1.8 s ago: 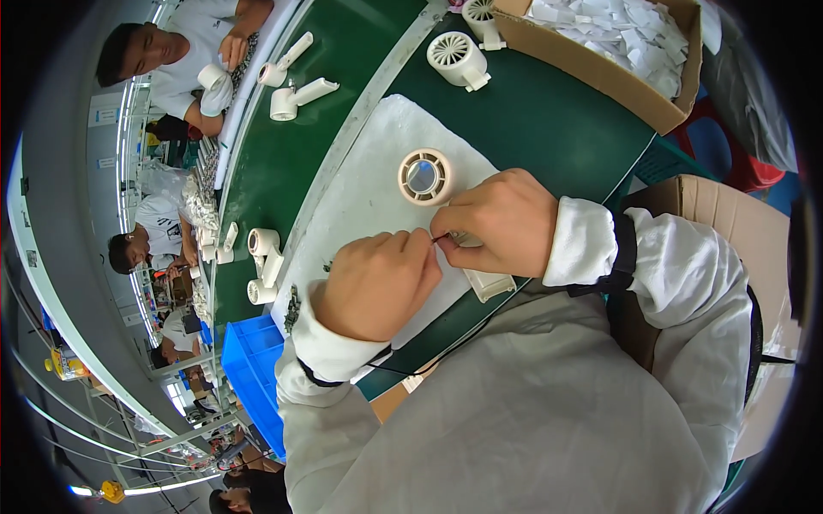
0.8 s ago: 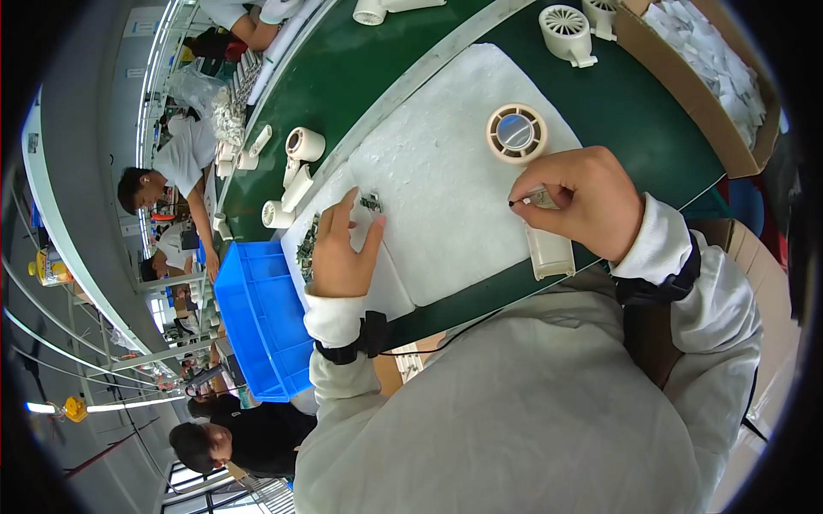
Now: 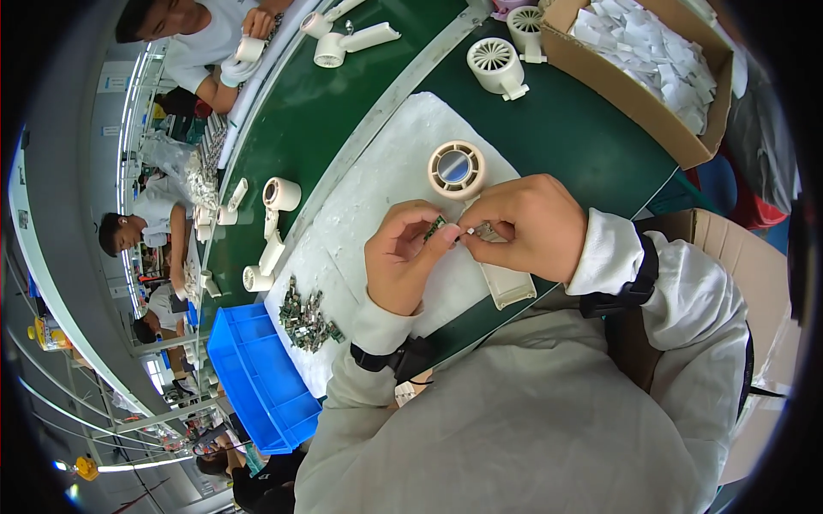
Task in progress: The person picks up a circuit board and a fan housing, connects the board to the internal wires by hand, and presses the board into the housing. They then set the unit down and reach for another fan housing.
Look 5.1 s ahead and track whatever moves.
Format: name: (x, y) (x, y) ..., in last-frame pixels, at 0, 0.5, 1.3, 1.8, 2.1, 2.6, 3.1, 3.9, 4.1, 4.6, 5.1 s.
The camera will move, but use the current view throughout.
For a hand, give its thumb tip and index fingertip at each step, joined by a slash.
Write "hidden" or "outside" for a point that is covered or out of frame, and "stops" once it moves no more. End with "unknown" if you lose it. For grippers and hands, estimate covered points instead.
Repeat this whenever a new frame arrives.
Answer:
cream handheld fan housing: (477, 216) (477, 216) (477, 216) (477, 216) (477, 216) (477, 216) (477, 216) (477, 216) (477, 216) (489, 182) (375, 53)
small green circuit board: (436, 229) (432, 222) (446, 219) (444, 223) (444, 235) (450, 238) (443, 212) (453, 223) (459, 219) (456, 203) (333, 60)
cream handheld fan housing: (276, 208) (276, 208) (276, 208) (276, 208) (276, 208) (276, 208) (276, 208) (276, 208) (276, 208) (276, 208) (337, 108)
left hand: (448, 231)/(443, 206) (447, 242)/(450, 207) (450, 241)/(449, 210) (445, 241)/(447, 211) (444, 249)/(450, 223) (453, 257)/(459, 234) (445, 229)/(453, 203) (452, 240)/(456, 213) (448, 241)/(453, 214) (445, 230)/(441, 190) (344, 75)/(354, 58)
right hand: (477, 242)/(470, 229) (483, 232)/(471, 217) (485, 227)/(476, 215) (479, 226)/(475, 212) (474, 236)/(470, 220) (479, 247)/(473, 230) (481, 226)/(460, 215) (487, 230)/(483, 220) (483, 228)/(480, 219) (472, 218)/(475, 207) (459, 233)/(449, 211)

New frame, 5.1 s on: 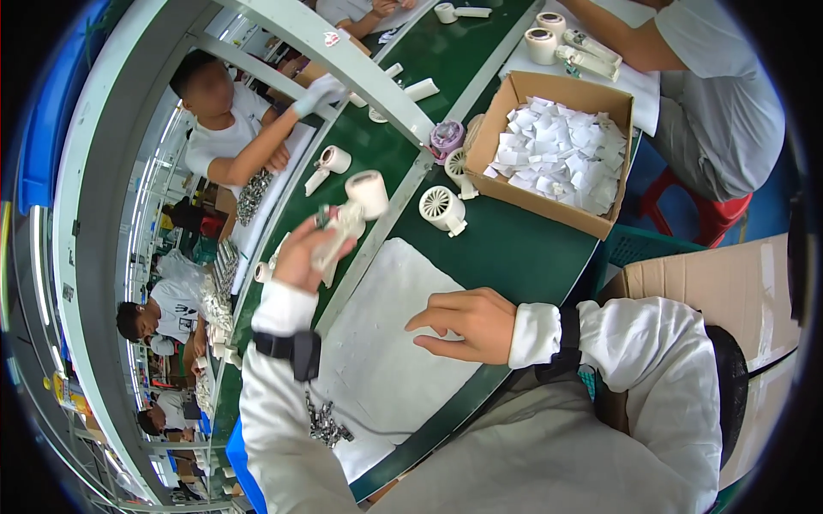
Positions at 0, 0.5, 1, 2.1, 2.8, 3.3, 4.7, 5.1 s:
cream handheld fan housing: (351, 216) (390, 158) (390, 158) (390, 158) hidden hidden hidden hidden
cream handheld fan housing: (327, 253) (350, 217) (381, 283) (435, 335) stops
small green circuit board: hidden hidden hidden hidden (331, 401) (414, 331) (434, 356) (429, 340)
left hand: (332, 230)/(338, 213) (348, 197)/(327, 197) (391, 295)/(377, 278) (434, 375)/(422, 378) (334, 407)/(329, 393) (418, 341)/(409, 320) (431, 370)/(435, 346) (427, 356)/(428, 333)
right hand: (425, 345)/(416, 330) (432, 341)/(431, 334) (435, 339)/(414, 323) (448, 357)/(440, 351) (449, 355)/(443, 349) (444, 347)/(440, 338) (448, 360)/(443, 349) (448, 349)/(441, 338)

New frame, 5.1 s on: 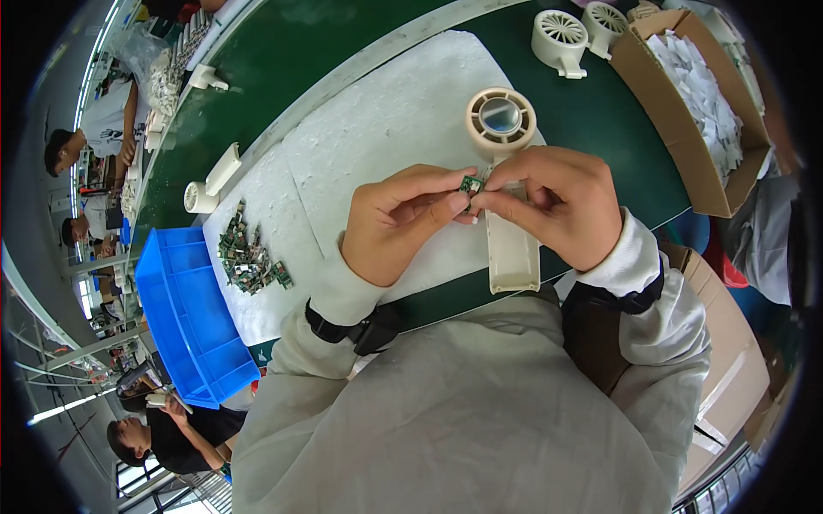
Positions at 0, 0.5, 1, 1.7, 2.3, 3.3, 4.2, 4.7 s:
cream handheld fan housing: (507, 180) (507, 180) (507, 180) (507, 180) (507, 180) (466, 145) (215, 60) (215, 60)
small green circuit board: (471, 185) (467, 170) (468, 165) (469, 181) (494, 184) (421, 143) hidden hidden
left hand: (456, 206)/(473, 174) (452, 187)/(465, 160) (459, 184)/(471, 154) (454, 200)/(466, 169) (471, 213)/(489, 180) (432, 166)/(450, 130) (308, 16)/(286, 25) outside/(296, 8)
right hand: (490, 209)/(493, 191) (492, 214)/(476, 202) (500, 203)/(496, 187) (495, 200)/(493, 184) (501, 207)/(506, 199) (507, 176)/(512, 167) (502, 189)/(497, 181) (498, 193)/(492, 185)

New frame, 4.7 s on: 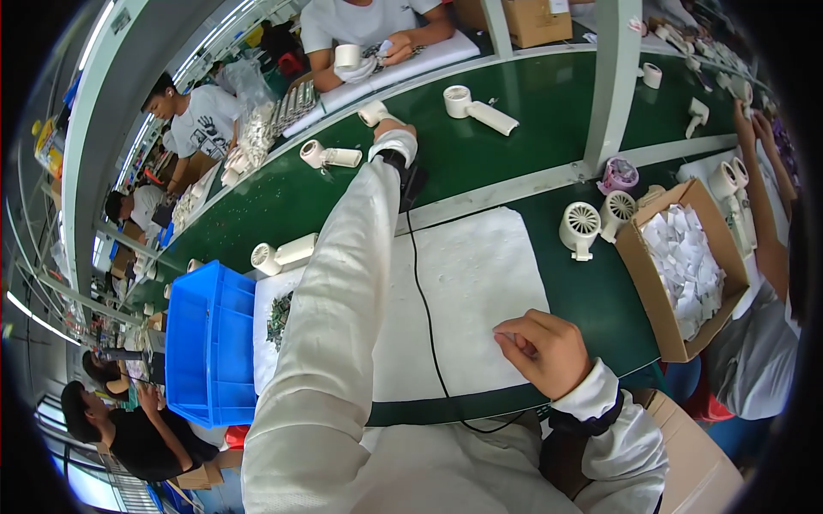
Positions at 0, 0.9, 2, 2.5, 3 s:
cream handheld fan housing: (382, 121) (482, 331) (522, 333) stops
small green circuit board: hidden (320, 353) (320, 353) (317, 346) (420, 318)
left hand: (413, 121)/(391, 127) (473, 366)/(450, 356) (473, 372)/(457, 367) (328, 349)/(317, 342) (414, 331)/(418, 314)
right hand: (507, 339)/(505, 333) (515, 332)/(502, 309) (497, 370)/(494, 361) (509, 357)/(508, 352) (511, 347)/(516, 340)

